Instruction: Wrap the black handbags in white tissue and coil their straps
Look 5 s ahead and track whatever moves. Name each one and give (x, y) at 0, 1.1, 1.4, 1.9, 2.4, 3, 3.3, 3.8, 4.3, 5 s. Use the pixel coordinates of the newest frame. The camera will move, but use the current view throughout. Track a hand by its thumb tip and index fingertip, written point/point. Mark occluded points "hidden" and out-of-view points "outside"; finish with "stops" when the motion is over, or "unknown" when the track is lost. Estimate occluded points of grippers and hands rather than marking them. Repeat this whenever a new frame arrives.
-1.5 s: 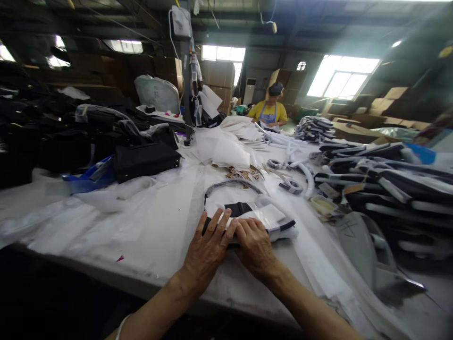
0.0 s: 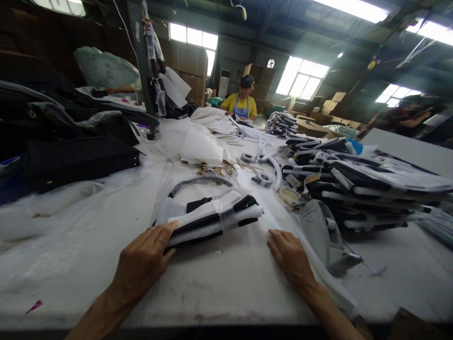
black handbag wrapped in white tissue: (209, 219) (207, 212) (204, 211) (204, 206) (198, 200) (230, 207) (235, 227) (236, 223) (235, 219) (230, 225)
long white tissue strip: hidden (275, 231) (272, 228) (225, 267) (213, 281) (186, 286) (186, 286) (219, 211) (230, 185) (211, 213)
left hand: (169, 239)/(176, 222) (165, 237)/(170, 219) (165, 237)/(169, 219) (162, 237)/(167, 217) (158, 236)/(162, 217) (187, 230)/(196, 215) (206, 245)/(214, 234) (206, 239)/(215, 228) stops
right hand: (271, 240)/(268, 232) (271, 236)/(270, 229) (270, 236)/(270, 237) (224, 265)/(224, 266) (205, 236)/(210, 216) (225, 271)/(216, 269) (230, 256)/(222, 253) (228, 196)/(228, 192) (226, 192)/(229, 190) (220, 213)/(218, 214)

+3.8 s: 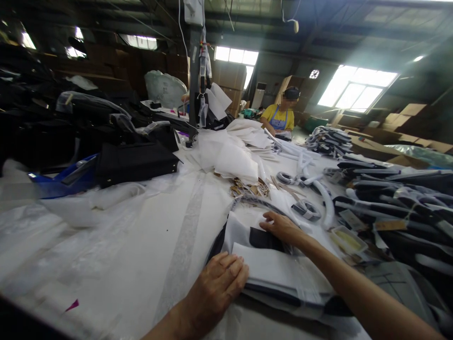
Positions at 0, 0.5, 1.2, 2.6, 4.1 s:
long white tissue strip: (257, 246) (266, 210) (250, 251) (251, 241) (250, 265)
right hand: (263, 223)/(263, 217) (260, 215)/(262, 214) (257, 249)/(254, 250) (254, 226)/(254, 231) outside/(244, 339)

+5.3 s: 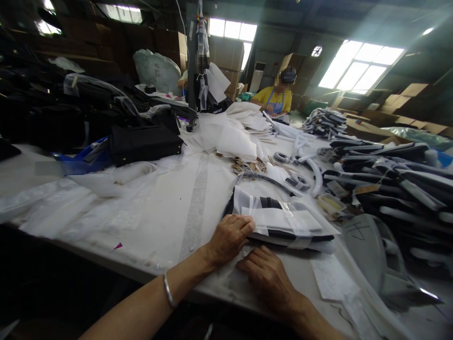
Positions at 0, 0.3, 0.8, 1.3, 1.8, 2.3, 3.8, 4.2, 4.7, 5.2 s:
black handbag wrapped in white tissue: (277, 222) (276, 220) (275, 219) (276, 220) (276, 222) (275, 221) (274, 215) (274, 212) (277, 215) (267, 219)
long white tissue strip: (252, 231) (255, 240) (259, 235) (259, 235) (257, 240) (257, 234) (255, 219) (254, 219) (255, 214) (255, 214)
left hand: (249, 238)/(256, 226) (251, 235)/(256, 228) (249, 231)/(256, 227) (256, 232)/(253, 230) (256, 239)/(252, 231) (258, 238)/(265, 230) (254, 235)/(250, 228) (254, 231)/(250, 227) (255, 235)/(260, 230) (256, 234)/(263, 230)
right hand: (246, 264)/(239, 271) (264, 261)/(250, 264) (265, 248)/(257, 250) (268, 248)/(255, 249) (270, 270)/(255, 277) (268, 257)/(256, 266) (251, 216)/(256, 223) (252, 217)/(257, 223) (253, 214)/(256, 219) (269, 207)/(272, 213)

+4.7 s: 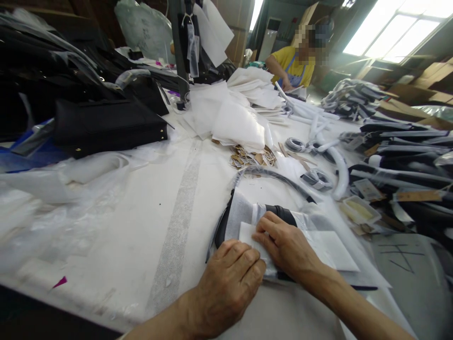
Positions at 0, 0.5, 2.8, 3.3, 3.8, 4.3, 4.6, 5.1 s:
black handbag wrapped in white tissue: (294, 246) (279, 252) (289, 254) (289, 251) (293, 251) (285, 254) (279, 251) (283, 252)
long white tissue strip: (259, 236) (260, 238) (261, 238) (262, 237) (265, 237) (259, 237) (258, 231) (264, 254)
right hand: (257, 232)/(260, 240) (283, 233)/(286, 242) unknown

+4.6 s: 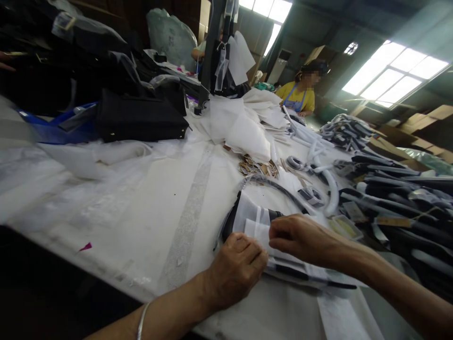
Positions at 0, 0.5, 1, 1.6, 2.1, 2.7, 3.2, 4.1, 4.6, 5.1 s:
black handbag wrapped in white tissue: (280, 246) (282, 247) (284, 242) (279, 246) (288, 250) (302, 262) (368, 223) (283, 267) (283, 258) (303, 268)
long white tissue strip: (261, 230) (265, 250) (263, 239) (261, 235) (264, 237) (274, 245) (347, 241) (283, 261) (277, 255) (302, 270)
left hand: (263, 264)/(269, 258) (262, 263)/(269, 255) (264, 263)/(269, 254) (263, 265)/(267, 257) (246, 236)/(245, 218) (242, 237)/(244, 225) (250, 272)/(253, 266) (224, 211)/(223, 212) (226, 215)/(223, 214) (260, 217)/(254, 206)
right hand: (275, 241)/(279, 249) (260, 231)/(263, 236) (254, 236)/(251, 214) (257, 215)/(260, 191) (272, 267)/(275, 241) (282, 281)/(284, 258) (389, 229)/(421, 216) (315, 264)/(317, 244) (285, 290)/(283, 269) (265, 321)/(284, 280)

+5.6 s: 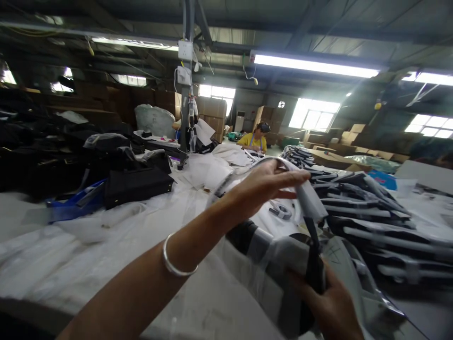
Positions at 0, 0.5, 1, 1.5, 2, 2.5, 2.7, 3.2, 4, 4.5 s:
black handbag wrapped in white tissue: (273, 260) (238, 261) (244, 279) (252, 285) (262, 274) (242, 269) (244, 275) (244, 282) (246, 279) (245, 277)
long white tissue strip: (258, 246) (213, 249) (225, 277) (230, 291) (232, 282) (233, 275) (234, 281) (236, 287) (235, 284) (235, 283)
coiled wrapped strap: (281, 212) (281, 212) (281, 212) (281, 212) (281, 211) (277, 208) (257, 227) (238, 257) (232, 252) (232, 253)
left hand: (308, 177)/(306, 177) (225, 217)/(228, 213) (215, 241)/(214, 246) (216, 236)/(216, 240) (219, 239)/(223, 242) (221, 235)/(225, 236) (221, 236)/(224, 236) (223, 234)/(225, 237) (222, 233)/(225, 232) (221, 229)/(224, 232)
right hand: (289, 267)/(294, 254) (281, 253)/(282, 248) (273, 250)/(272, 254) (280, 250)/(279, 254) (282, 213)/(283, 215) (274, 205)/(275, 210) (255, 221)/(256, 224) (238, 242)/(236, 240) (228, 237)/(228, 223) (230, 239)/(229, 232)

